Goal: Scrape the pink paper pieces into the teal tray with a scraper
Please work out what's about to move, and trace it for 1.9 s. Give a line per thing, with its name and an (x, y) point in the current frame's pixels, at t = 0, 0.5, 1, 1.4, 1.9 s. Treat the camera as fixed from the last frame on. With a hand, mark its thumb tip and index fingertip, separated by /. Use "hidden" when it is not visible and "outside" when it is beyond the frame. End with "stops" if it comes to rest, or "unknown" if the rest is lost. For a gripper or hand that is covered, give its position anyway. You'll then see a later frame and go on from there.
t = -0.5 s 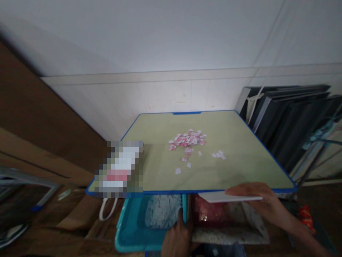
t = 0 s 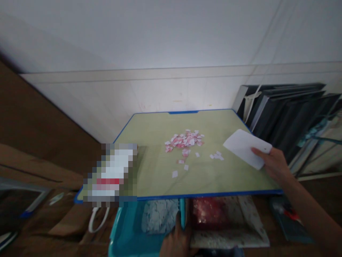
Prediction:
white plastic scraper: (226, 172) (225, 153) (215, 150) (208, 162) (190, 166)
small bunch of white paper pieces: (216, 156) (209, 160) (203, 160) (194, 172) (180, 179)
left hand: (191, 251)/(192, 222) (191, 252)/(192, 216) (193, 254)/(192, 220) (193, 255)/(192, 222) (195, 256)/(192, 218)

